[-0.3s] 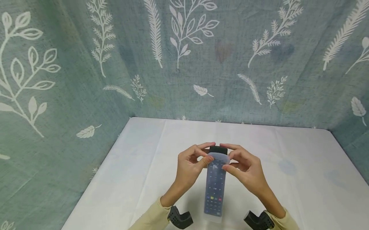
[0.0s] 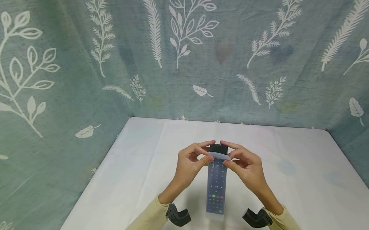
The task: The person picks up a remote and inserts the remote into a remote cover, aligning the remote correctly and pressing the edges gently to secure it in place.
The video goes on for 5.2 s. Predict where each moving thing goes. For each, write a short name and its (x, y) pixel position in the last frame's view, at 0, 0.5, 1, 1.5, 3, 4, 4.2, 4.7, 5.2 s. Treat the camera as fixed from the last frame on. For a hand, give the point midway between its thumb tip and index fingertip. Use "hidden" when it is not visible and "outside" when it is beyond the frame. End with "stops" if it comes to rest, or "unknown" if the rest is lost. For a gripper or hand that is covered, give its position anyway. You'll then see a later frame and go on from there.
black remote control: (217, 179) (218, 180) (220, 179) (217, 177) (216, 171) (220, 175) (218, 178) (215, 181) (216, 189)
translucent silicone remote cover: (217, 186) (218, 187) (220, 185) (216, 183) (215, 175) (220, 180) (218, 184) (214, 187) (214, 193)
left hand: (205, 156) (205, 159) (207, 157) (205, 154) (207, 154) (206, 147) (205, 146) (211, 151) (211, 155)
right hand: (219, 160) (219, 157) (219, 151) (219, 155) (217, 151) (220, 152) (221, 154) (221, 164) (221, 161)

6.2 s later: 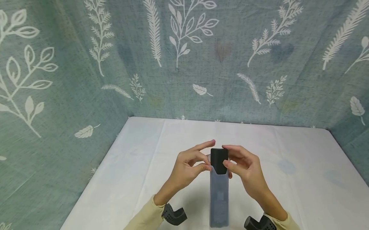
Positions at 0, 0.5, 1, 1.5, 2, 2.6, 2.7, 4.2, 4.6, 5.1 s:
black remote control: (219, 187) (215, 188) (221, 186) (215, 189) (217, 192) (218, 194) (219, 190) (214, 178) (219, 176) (219, 185)
translucent silicone remote cover: (219, 192) (214, 194) (221, 191) (214, 194) (216, 197) (218, 199) (219, 195) (214, 183) (219, 182) (218, 190)
left hand: (204, 166) (204, 160) (205, 158) (205, 157) (203, 164) (206, 162) (208, 160) (206, 154) (209, 158) (209, 159)
right hand: (217, 155) (214, 158) (223, 155) (224, 164) (226, 170) (226, 167) (227, 163) (218, 157) stops

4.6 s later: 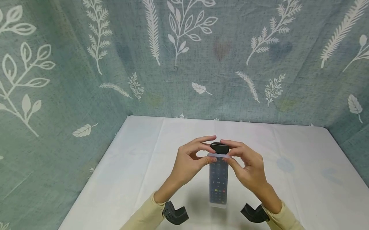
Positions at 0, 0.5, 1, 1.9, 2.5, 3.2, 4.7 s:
black remote control: (219, 174) (218, 183) (217, 179) (223, 182) (218, 166) (217, 172) (222, 177)
translucent silicone remote cover: (219, 180) (217, 188) (217, 183) (223, 183) (217, 170) (217, 176) (222, 177)
left hand: (209, 156) (208, 157) (208, 149) (214, 143) (207, 143) (206, 148) (208, 137)
right hand: (219, 156) (220, 154) (217, 154) (224, 142) (221, 143) (220, 152) (225, 140)

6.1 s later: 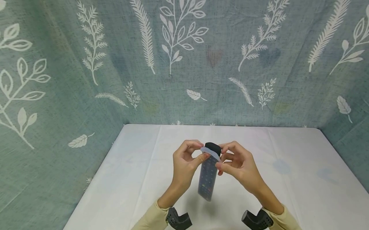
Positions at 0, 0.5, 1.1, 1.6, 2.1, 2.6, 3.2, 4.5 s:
black remote control: (209, 172) (211, 166) (211, 170) (208, 175) (218, 174) (215, 170) (215, 174) (220, 178)
translucent silicone remote cover: (208, 175) (209, 169) (212, 174) (208, 178) (219, 176) (216, 173) (216, 176) (220, 180)
left hand: (198, 152) (202, 153) (202, 156) (201, 158) (209, 161) (209, 160) (203, 159) (199, 166)

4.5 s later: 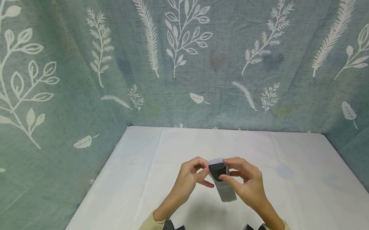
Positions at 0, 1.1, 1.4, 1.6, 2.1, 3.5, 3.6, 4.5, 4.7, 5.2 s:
black remote control: (223, 181) (224, 186) (219, 180) (220, 182) (221, 180) (217, 180) (216, 179) (219, 173) (219, 172) (216, 179)
translucent silicone remote cover: (223, 183) (224, 187) (219, 182) (220, 183) (221, 182) (217, 181) (216, 180) (219, 174) (219, 172) (216, 179)
left hand: (202, 169) (208, 174) (207, 175) (206, 178) (205, 175) (205, 166) (205, 166) (206, 164) (205, 165) (204, 167)
right hand: (216, 169) (221, 170) (221, 168) (220, 165) (220, 165) (212, 167) (211, 168) (217, 164) (217, 166) (212, 183)

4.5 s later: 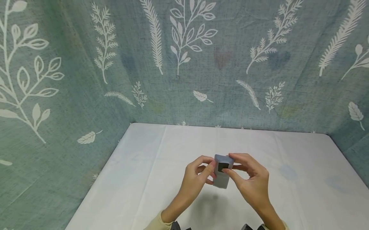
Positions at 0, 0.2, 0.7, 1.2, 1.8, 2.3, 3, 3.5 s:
translucent silicone remote cover: (222, 173) (222, 171) (220, 177) (219, 173) (219, 165) stops
right hand: (220, 163) (220, 165) (216, 181) (218, 190) (218, 177) (219, 165) stops

